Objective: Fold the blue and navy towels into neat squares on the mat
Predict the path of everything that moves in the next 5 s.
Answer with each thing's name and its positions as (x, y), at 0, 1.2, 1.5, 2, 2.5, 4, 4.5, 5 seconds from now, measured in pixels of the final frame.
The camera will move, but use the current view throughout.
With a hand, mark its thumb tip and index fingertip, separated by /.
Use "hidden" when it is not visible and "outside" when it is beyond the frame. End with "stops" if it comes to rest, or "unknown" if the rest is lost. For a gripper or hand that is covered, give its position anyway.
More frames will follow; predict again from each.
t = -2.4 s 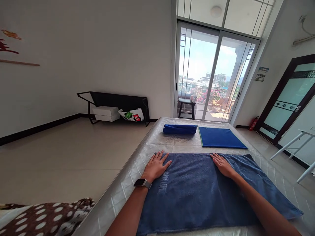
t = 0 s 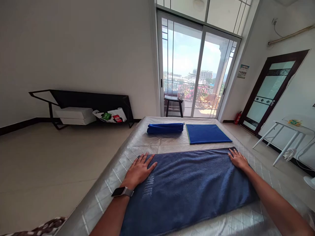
right hand: (228, 152)/(229, 148) (226, 152)/(227, 147) (202, 167)/(201, 159) (238, 161)/(233, 157) (265, 178)/(262, 178) (213, 183)/(210, 169) (193, 190)/(190, 172) (176, 190)/(173, 172)

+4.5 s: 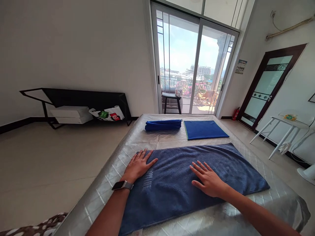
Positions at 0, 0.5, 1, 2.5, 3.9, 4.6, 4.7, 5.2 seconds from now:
left hand: (155, 159)/(151, 150) (156, 159)/(152, 150) (167, 159)/(167, 150) (164, 155)/(159, 147) (156, 159)/(150, 150) (158, 160)/(154, 151) (158, 161)/(153, 151) (155, 158)/(152, 149)
right hand: (191, 182)/(188, 166) (174, 183)/(171, 166) (168, 175)/(168, 161) (204, 150)/(205, 145) (224, 146)/(224, 141) (225, 149)/(225, 143) stops

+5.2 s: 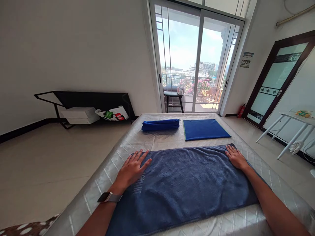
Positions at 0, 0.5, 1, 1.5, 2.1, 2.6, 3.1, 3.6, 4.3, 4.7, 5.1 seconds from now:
left hand: (150, 160)/(148, 151) (154, 163)/(152, 153) (153, 164)/(150, 153) (163, 164)/(161, 154) (149, 161)/(145, 152) (148, 162)/(145, 152) (147, 162)/(145, 152) (148, 161)/(145, 152) (148, 161)/(145, 151) (148, 161)/(145, 151) (145, 162)/(144, 152)
right hand: (225, 152)/(225, 146) (224, 152)/(223, 146) (227, 149)/(225, 141) (224, 153)/(222, 146) (154, 160)/(158, 149) (201, 155)/(201, 148) (225, 148)/(227, 143) (224, 150)/(225, 144) (203, 162)/(205, 153) (198, 178)/(200, 163) (198, 180)/(198, 165)

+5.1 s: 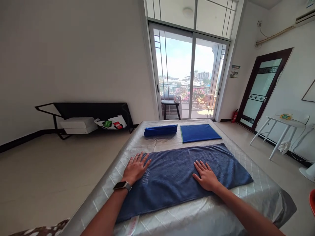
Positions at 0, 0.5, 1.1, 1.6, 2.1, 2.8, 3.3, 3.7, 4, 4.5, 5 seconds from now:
navy towel with lettering: (183, 176) (183, 176) (183, 176) (183, 176) (183, 176) (183, 176) (183, 176) (183, 176) (183, 176) (183, 176) (200, 168)
left hand: (149, 161)/(147, 153) (151, 188)/(149, 175) (150, 189)/(148, 176) (146, 194)/(148, 181) unknown
right hand: (193, 172)/(194, 162) (180, 173)/(181, 162) (183, 176)/(185, 165) (225, 160)/(224, 154) (226, 161)/(224, 155) (223, 162)/(223, 155) (217, 165)/(217, 157) (218, 149)/(217, 145) (217, 150)/(217, 146) (225, 151)/(223, 147) (248, 174)/(248, 178)

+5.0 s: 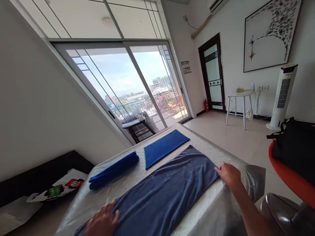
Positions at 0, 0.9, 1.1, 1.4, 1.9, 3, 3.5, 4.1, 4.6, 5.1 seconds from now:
navy towel with lettering: (165, 193) (166, 189) (159, 196) (140, 214) (135, 228) (136, 232) outside outside outside outside
left hand: (118, 211)/(118, 200) (183, 142)/(182, 147) (163, 149)/(162, 153) (113, 179)/(115, 181) outside unknown
right hand: (217, 166)/(220, 169) (183, 189)/(184, 186) (173, 209)/(171, 204) outside outside (79, 227)/(77, 228) (60, 235)/(60, 233) (53, 215)/(77, 192) (113, 194)/(143, 164) outside/(169, 226)

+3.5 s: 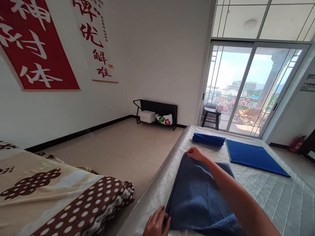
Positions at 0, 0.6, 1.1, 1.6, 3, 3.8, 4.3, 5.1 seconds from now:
navy towel with lettering: (202, 195) (236, 228) hidden hidden (244, 214) (248, 218) outside hidden
right hand: (186, 155)/(186, 154) (282, 176)/(271, 165) unknown

